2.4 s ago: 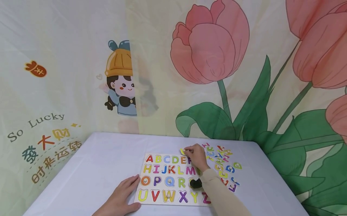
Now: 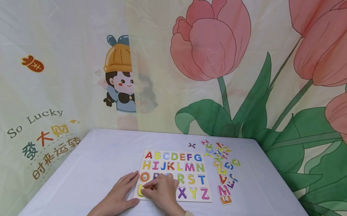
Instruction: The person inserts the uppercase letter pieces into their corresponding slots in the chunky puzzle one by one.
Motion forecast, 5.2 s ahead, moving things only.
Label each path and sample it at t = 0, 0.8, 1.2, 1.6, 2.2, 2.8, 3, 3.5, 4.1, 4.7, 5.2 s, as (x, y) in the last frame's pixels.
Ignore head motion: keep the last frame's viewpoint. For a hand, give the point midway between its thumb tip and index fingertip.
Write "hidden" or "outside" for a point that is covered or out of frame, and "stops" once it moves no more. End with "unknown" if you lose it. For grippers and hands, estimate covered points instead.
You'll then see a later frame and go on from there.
purple letter X piece: (192, 145) (192, 145) (192, 145) (192, 145) (192, 145) (191, 145) (192, 145) (191, 152) (186, 169) (182, 186) (182, 192)
right hand: (140, 190) (138, 193) (154, 184) (191, 150) (194, 145) (191, 146) (191, 145) (190, 152) (185, 170) (180, 188) (179, 194)

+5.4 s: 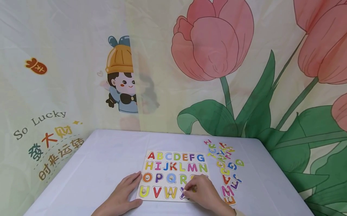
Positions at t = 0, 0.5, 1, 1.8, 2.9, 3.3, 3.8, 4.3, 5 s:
pink letter I piece: (208, 142) (208, 142) (208, 142) (208, 142) (206, 141) (204, 143) (191, 153) (170, 157) (158, 165)
right hand: (182, 195) (182, 196) (187, 184) (208, 142) (206, 141) (204, 145) (190, 156) (168, 160) (157, 166)

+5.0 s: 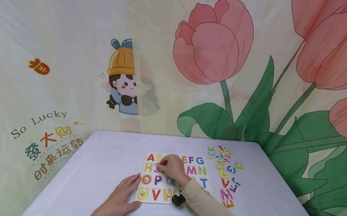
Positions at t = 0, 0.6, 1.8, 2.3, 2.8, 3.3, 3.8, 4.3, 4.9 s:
green letter R piece: (211, 149) (211, 149) (211, 149) (211, 149) (211, 148) (204, 154) (193, 169) (185, 179) (182, 180)
right hand: (156, 167) (155, 169) (209, 146) (210, 149) (210, 148) (203, 154) (191, 171) (184, 179) (180, 181)

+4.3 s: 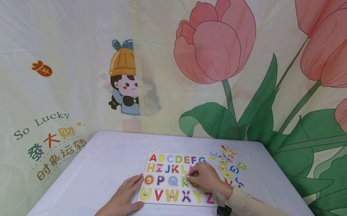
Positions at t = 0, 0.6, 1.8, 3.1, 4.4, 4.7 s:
yellow-green letter L piece: (213, 158) (213, 158) (213, 158) (208, 158) (182, 169) (182, 170)
right hand: (186, 179) (182, 182) (215, 159) (209, 157) (180, 170) (180, 170)

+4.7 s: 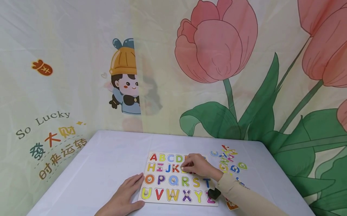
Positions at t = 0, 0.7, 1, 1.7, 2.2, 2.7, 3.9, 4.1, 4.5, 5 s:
light blue letter C piece: (214, 153) (214, 153) (214, 153) (211, 152) (187, 154) (171, 157) stops
right hand: (180, 170) (204, 154) (212, 152) (209, 152) (185, 155) (169, 156) (169, 157) (174, 155) (212, 151) (223, 156)

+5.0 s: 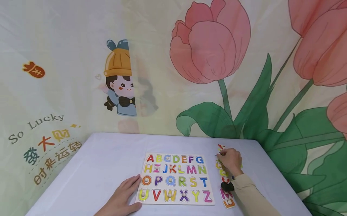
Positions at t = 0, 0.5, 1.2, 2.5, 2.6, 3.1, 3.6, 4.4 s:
blue letter T piece: (219, 155) (210, 153) (203, 177) (203, 181) stops
green letter N piece: (220, 159) (220, 159) (220, 159) (220, 159) (220, 159) (220, 160) (220, 158) (203, 168)
right hand: (219, 155) (210, 154) (201, 177) (215, 165) (219, 161) (219, 160) (219, 159) (204, 168)

